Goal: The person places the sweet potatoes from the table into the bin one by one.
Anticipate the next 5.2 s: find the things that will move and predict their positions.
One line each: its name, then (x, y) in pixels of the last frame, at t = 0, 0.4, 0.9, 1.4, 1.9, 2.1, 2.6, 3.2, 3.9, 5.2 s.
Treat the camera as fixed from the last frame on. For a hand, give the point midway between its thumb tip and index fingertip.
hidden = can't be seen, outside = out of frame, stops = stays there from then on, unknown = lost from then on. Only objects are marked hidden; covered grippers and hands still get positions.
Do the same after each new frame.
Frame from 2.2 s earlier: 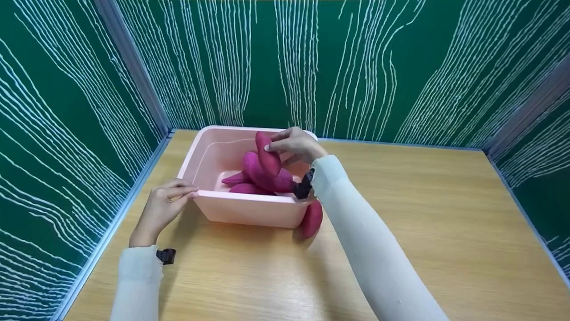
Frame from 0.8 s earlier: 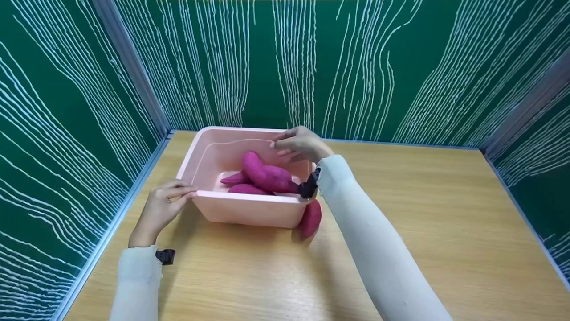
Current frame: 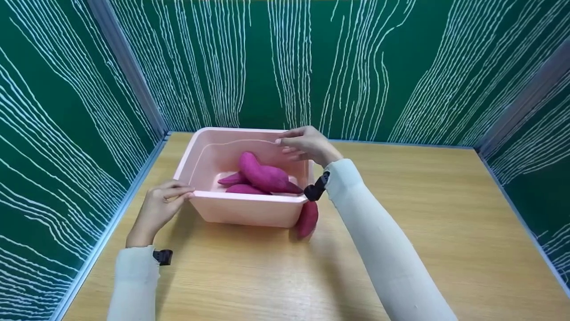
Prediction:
right hand: (288, 140) (298, 140) (312, 142) (323, 148) (331, 153) (333, 157) (336, 169) (335, 184) (329, 201) (322, 207)

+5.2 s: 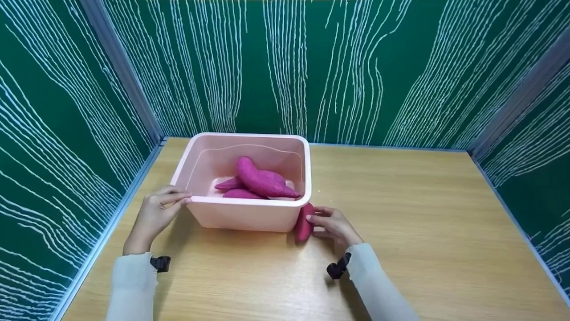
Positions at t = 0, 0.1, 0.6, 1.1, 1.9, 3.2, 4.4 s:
small reddish sweet potato: (304, 223) (304, 223) (305, 223) (305, 223) (307, 223) (316, 220) (322, 213)
right hand: (319, 211) (319, 211) (319, 211) (320, 211) (323, 212) (332, 208) (338, 202)

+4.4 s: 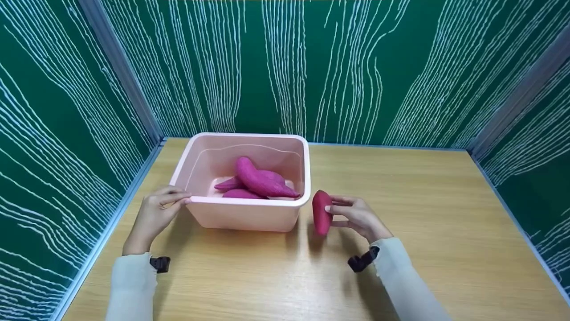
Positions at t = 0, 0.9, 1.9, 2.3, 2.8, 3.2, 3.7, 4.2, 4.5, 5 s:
small reddish sweet potato: (322, 213) (325, 205) (325, 200) (326, 198) (325, 194) (325, 190) (325, 185) (320, 176) (316, 172) (304, 165)
right hand: (337, 202) (340, 193) (341, 188) (340, 186) (340, 181) (340, 178) (339, 172) (334, 164) (329, 159) (316, 153)

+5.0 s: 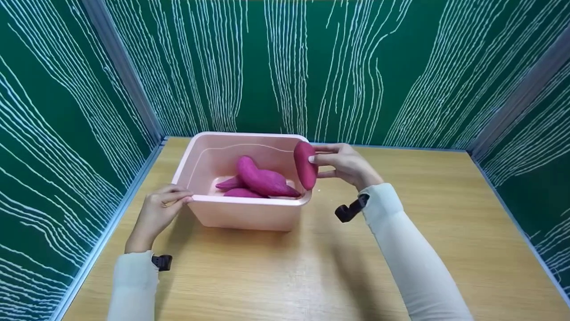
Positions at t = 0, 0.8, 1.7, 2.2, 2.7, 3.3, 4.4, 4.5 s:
small reddish sweet potato: (305, 165) (289, 160) (270, 156) (260, 155) (257, 154) (256, 157) (242, 194) (242, 194)
right hand: (317, 153) (302, 149) (282, 144) (272, 143) stops

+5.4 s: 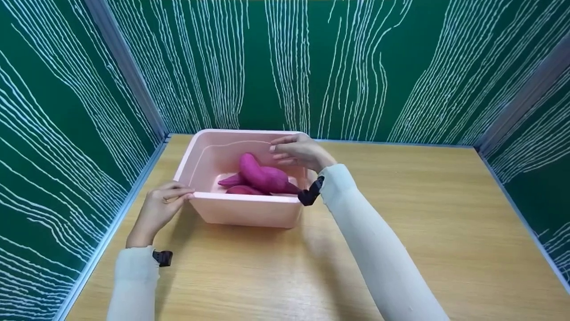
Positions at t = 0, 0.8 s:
right hand: (282, 145) (304, 148)

